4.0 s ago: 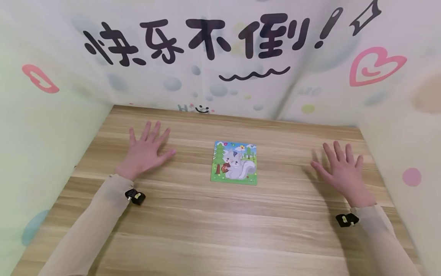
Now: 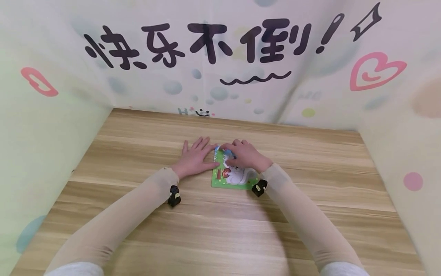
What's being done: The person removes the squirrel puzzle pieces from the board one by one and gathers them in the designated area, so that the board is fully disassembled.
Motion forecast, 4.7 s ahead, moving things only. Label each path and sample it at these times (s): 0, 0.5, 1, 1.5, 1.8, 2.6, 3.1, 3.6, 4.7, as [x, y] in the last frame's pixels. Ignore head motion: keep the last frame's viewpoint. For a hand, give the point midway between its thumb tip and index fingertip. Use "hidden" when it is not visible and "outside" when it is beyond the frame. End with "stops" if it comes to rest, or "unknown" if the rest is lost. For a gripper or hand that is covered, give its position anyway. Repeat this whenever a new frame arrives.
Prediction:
puzzle piece with green treetop: [222, 156] [221, 155] [221, 155] [222, 154] [222, 153] [223, 154] [224, 154] [236, 156] [272, 158]
right hand: [222, 155] [221, 155] [221, 156] [221, 155] [221, 154] [222, 154] [227, 153] [238, 157] [274, 158]

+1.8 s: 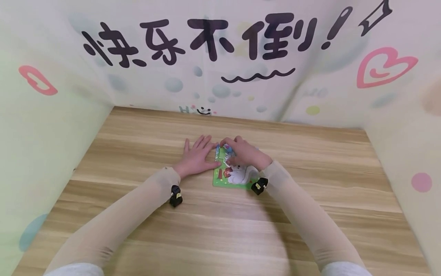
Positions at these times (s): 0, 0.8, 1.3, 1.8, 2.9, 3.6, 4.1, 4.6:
puzzle piece with green treetop: [224, 153] [225, 153] [225, 153] [238, 155] [274, 157] [279, 157] [279, 157] [283, 157]
right hand: [222, 154] [224, 154] [229, 152] [239, 156] [276, 157] [279, 157] [281, 157] [284, 157]

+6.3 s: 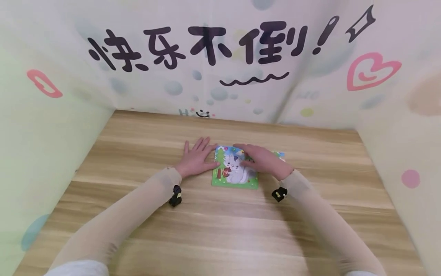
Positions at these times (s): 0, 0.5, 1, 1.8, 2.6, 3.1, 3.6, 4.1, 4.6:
puzzle piece with squirrel ear and sky: [236, 154] [236, 154] [236, 154] [236, 153] [236, 154] [237, 154] [236, 160] [239, 161] [242, 161]
right hand: [237, 155] [233, 160] [232, 160] [232, 159] [232, 158] [235, 158] [236, 161] [237, 163] [247, 162]

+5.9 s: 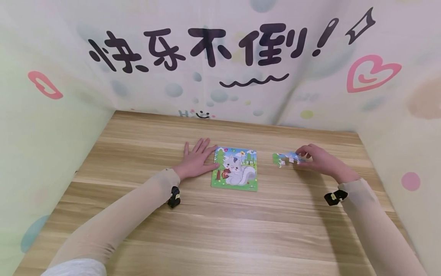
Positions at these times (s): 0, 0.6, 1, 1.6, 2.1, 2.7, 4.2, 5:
right hand: [295, 161] [296, 162] [298, 163] [298, 162] [298, 160] [279, 159] [244, 165] [244, 165]

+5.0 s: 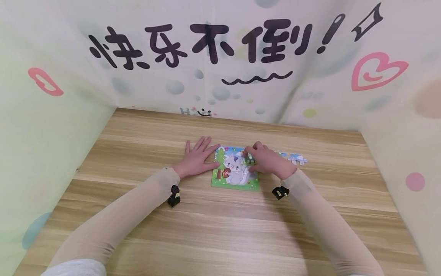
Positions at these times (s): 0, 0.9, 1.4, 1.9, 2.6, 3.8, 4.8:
puzzle piece with small trees and sky: [249, 157] [250, 157] [252, 158] [264, 162] [304, 160] [314, 161] [315, 161]
right hand: [245, 164] [248, 163] [252, 159] [265, 163] [303, 162] [314, 162] [314, 162]

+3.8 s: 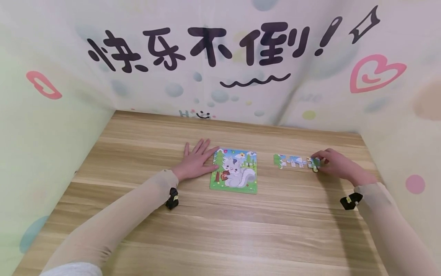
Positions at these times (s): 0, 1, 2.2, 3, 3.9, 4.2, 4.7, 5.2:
right hand: [313, 164] [313, 164] [293, 160] [245, 165] [225, 172] stops

